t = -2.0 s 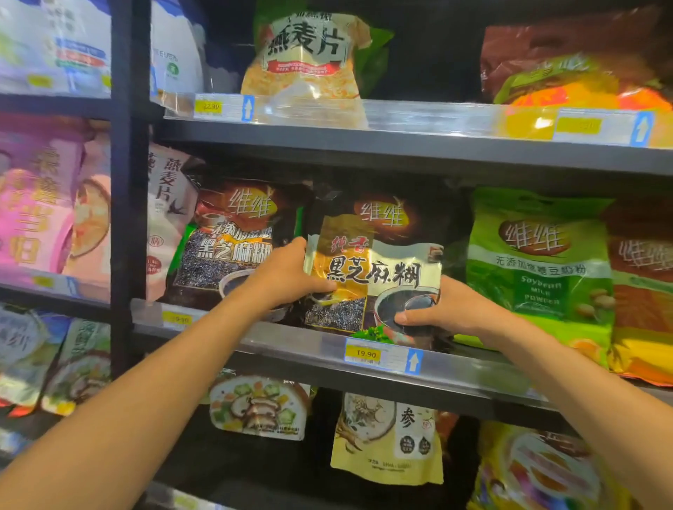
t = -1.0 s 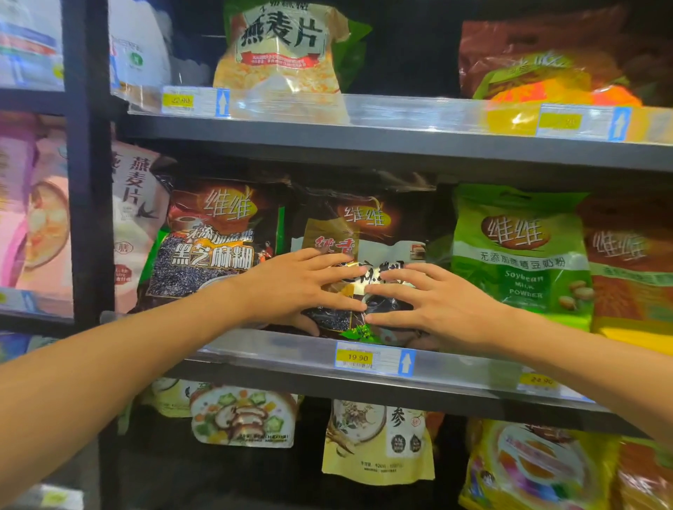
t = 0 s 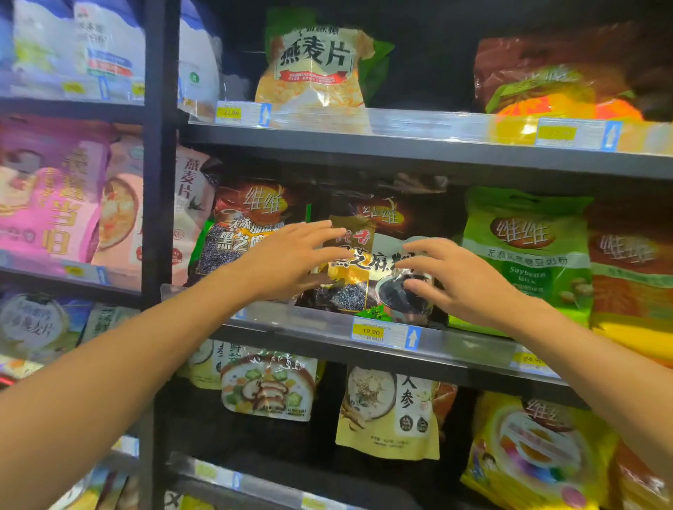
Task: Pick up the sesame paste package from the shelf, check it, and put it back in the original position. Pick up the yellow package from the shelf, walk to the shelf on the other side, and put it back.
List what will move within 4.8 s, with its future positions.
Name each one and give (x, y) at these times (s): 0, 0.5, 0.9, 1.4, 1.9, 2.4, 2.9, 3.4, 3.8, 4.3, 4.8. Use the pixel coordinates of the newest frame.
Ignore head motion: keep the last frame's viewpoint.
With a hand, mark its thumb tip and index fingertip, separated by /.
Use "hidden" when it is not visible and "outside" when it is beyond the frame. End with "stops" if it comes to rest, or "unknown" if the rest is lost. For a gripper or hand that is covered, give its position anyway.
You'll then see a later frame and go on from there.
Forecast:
yellow ginseng oatmeal bag: (389, 410) (389, 410) (389, 410) (389, 410) (389, 401) (391, 408) (392, 417) (368, 477) outside outside outside
left hand: (330, 279)/(348, 251) (258, 366)/(266, 319) (250, 505)/(263, 445) (336, 486)/(329, 431) (370, 423)/(340, 385) (365, 435)/(353, 387) (358, 452)/(345, 400) (324, 474)/(323, 473) outside outside outside
right hand: (405, 280)/(400, 265) (361, 359)/(350, 327) (343, 500)/(336, 463) (405, 496)/(423, 452) (402, 431)/(433, 391) (401, 438)/(419, 399) (403, 464)/(418, 465) outside/(410, 485) outside outside outside

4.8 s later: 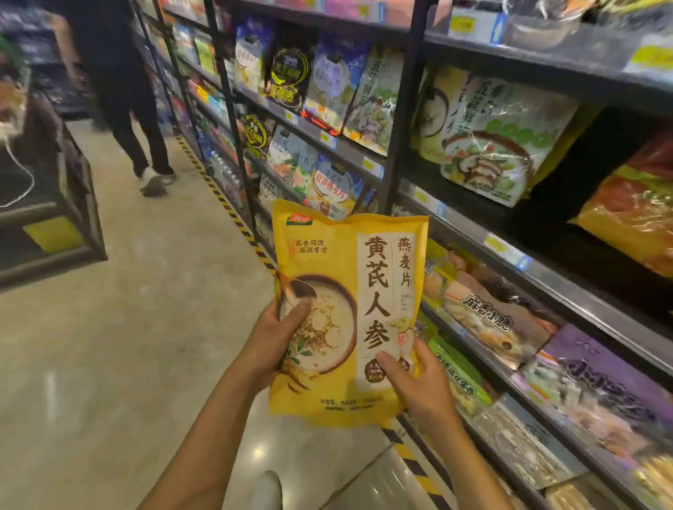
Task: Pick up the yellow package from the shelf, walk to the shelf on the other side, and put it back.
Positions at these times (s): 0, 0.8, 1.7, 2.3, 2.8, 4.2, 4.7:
yellow ginseng oatmeal bag: (347, 313) (118, 229) (157, 124) (202, 87) (259, 93) (415, 127) (418, 126)
left hand: (306, 301)/(308, 292) (96, 236)/(104, 234) (150, 147)/(149, 147) (189, 105)/(194, 105) (241, 103)/(252, 101) (392, 140)/(389, 145) (390, 133)/(377, 134)
right hand: (374, 357)/(384, 335) (159, 251)/(179, 242) (187, 145)/(195, 143) (222, 110)/(230, 109) (268, 114)/(283, 119) (411, 138)/(434, 149) (387, 154)/(424, 152)

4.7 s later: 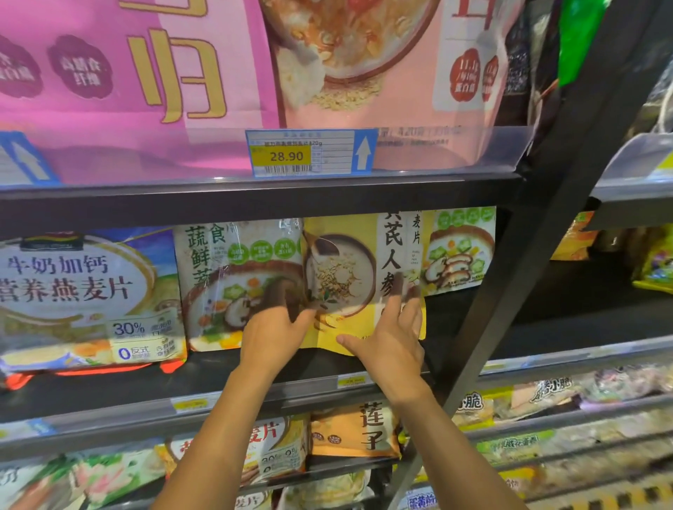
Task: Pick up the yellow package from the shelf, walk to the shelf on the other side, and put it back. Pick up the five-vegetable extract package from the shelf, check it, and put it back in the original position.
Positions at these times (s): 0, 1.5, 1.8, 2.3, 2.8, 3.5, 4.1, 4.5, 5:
yellow ginseng oatmeal bag: (363, 273) (369, 256) (376, 257) stops
white and green five-vegetable oatmeal bag: (460, 249) (460, 249) (460, 249) (460, 249) (460, 249) (460, 249) (460, 249) (460, 254) (482, 261)
left hand: (315, 306)/(289, 320) (300, 335)/(289, 320) (290, 370)/(281, 326) (311, 496)/(291, 420) outside/(487, 457) (627, 422)/(596, 360) (514, 322)/(483, 291) (512, 324)/(484, 282) (513, 325)/(476, 276)
right hand: (337, 336)/(391, 298) (354, 311)/(387, 294) (337, 347)/(364, 302) (355, 489)/(377, 419) outside/(595, 497) outside (554, 318)/(559, 274) (493, 284)/(498, 257) (517, 292)/(522, 283)

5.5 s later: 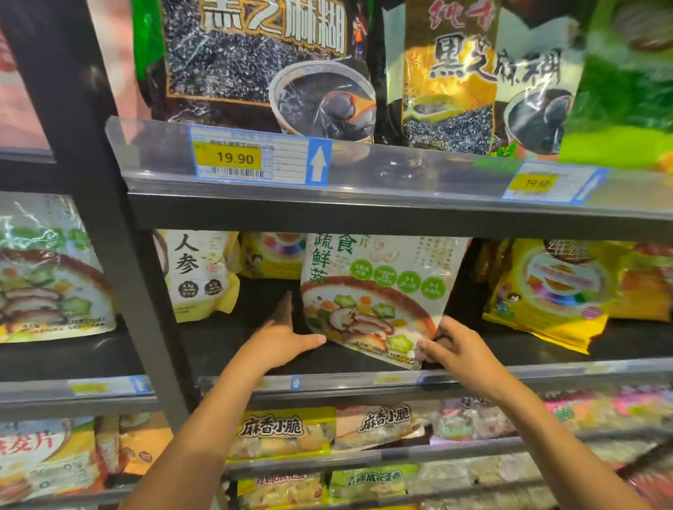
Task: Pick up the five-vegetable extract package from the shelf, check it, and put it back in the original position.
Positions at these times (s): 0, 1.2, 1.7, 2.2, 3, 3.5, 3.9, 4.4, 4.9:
white and green five-vegetable oatmeal bag: (379, 289) (386, 307) (392, 355) (467, 441) outside outside outside hidden outside
left hand: (324, 336)/(291, 295) (328, 329)/(315, 305) (342, 341)/(352, 342) (395, 429)/(389, 398) outside outside outside unknown
right hand: (422, 342)/(419, 332) (460, 349)/(468, 358) (470, 417)/(462, 413) outside/(522, 450) outside outside outside unknown

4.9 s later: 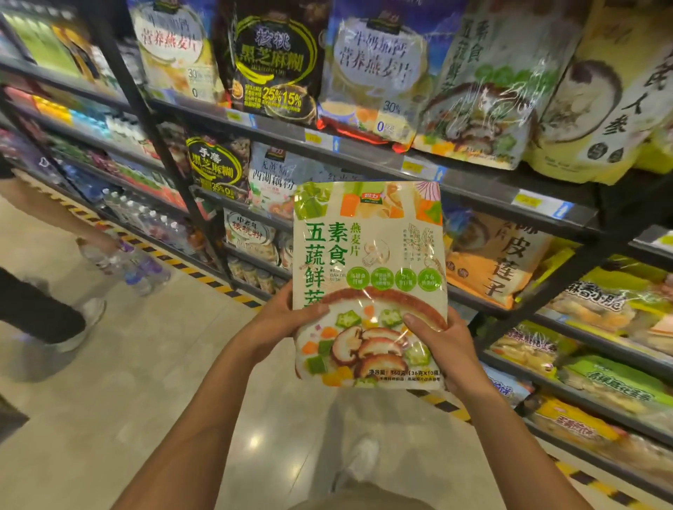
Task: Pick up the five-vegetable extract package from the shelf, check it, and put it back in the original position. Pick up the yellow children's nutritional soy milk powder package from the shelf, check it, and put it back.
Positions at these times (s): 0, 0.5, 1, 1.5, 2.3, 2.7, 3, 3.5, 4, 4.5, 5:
white and green five-vegetable oatmeal bag: (370, 284) (442, 176) (496, 97) (498, 80) (493, 94) (494, 93) (498, 91) (497, 95) (497, 95) (497, 95) hidden
left hand: (330, 307)/(322, 282) (394, 195)/(390, 175) (452, 107)/(451, 93) (455, 87)/(434, 115) (444, 122)/(431, 118) (445, 121)/(437, 107) (437, 131)/(432, 97) (415, 172)/(409, 129) (404, 225)/(404, 177) (569, 321)/(587, 256) outside
right hand: (404, 316)/(416, 299) (472, 218)/(481, 208) (525, 138)/(537, 135) (525, 110)/(537, 124) (508, 143)/(522, 126) (510, 146)/(532, 134) (513, 166)/(550, 146) (501, 200)/(539, 169) (488, 257)/(529, 222) outside outside

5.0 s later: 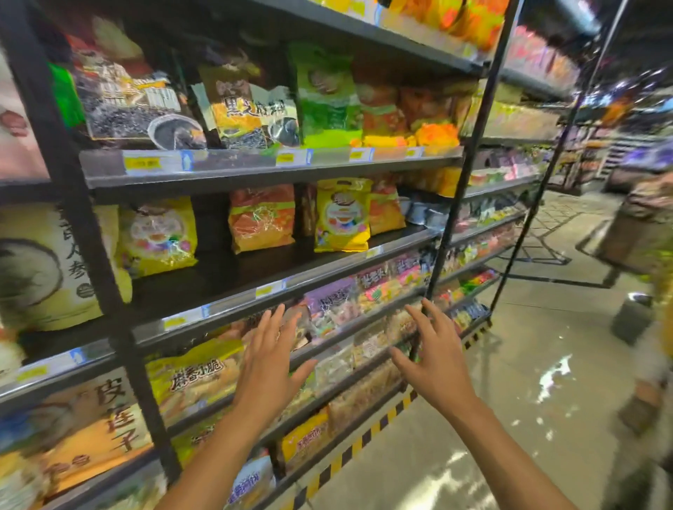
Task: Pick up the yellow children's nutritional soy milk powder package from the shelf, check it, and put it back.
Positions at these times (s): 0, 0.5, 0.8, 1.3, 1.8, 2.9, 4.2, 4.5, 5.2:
yellow children's soy milk powder bag: (343, 213) (343, 213) (343, 213) (343, 213) (344, 220) (357, 221) (369, 242) (359, 259) (332, 326)
left hand: (315, 357)/(296, 309) (355, 306)/(336, 272) (348, 271)/(330, 245) (340, 257)/(326, 235) (348, 253)/(331, 236) (358, 237)/(347, 242) (361, 243)/(351, 244) (346, 264)/(335, 266) (326, 342)/(298, 343)
right hand: (388, 345)/(406, 305) (397, 294)/(410, 266) (382, 264)/(397, 239) (366, 248)/(376, 233) (357, 242)/(365, 242) (379, 239)/(374, 238) (394, 251)/(382, 251) (386, 267)/(373, 267) (383, 311)/(349, 317)

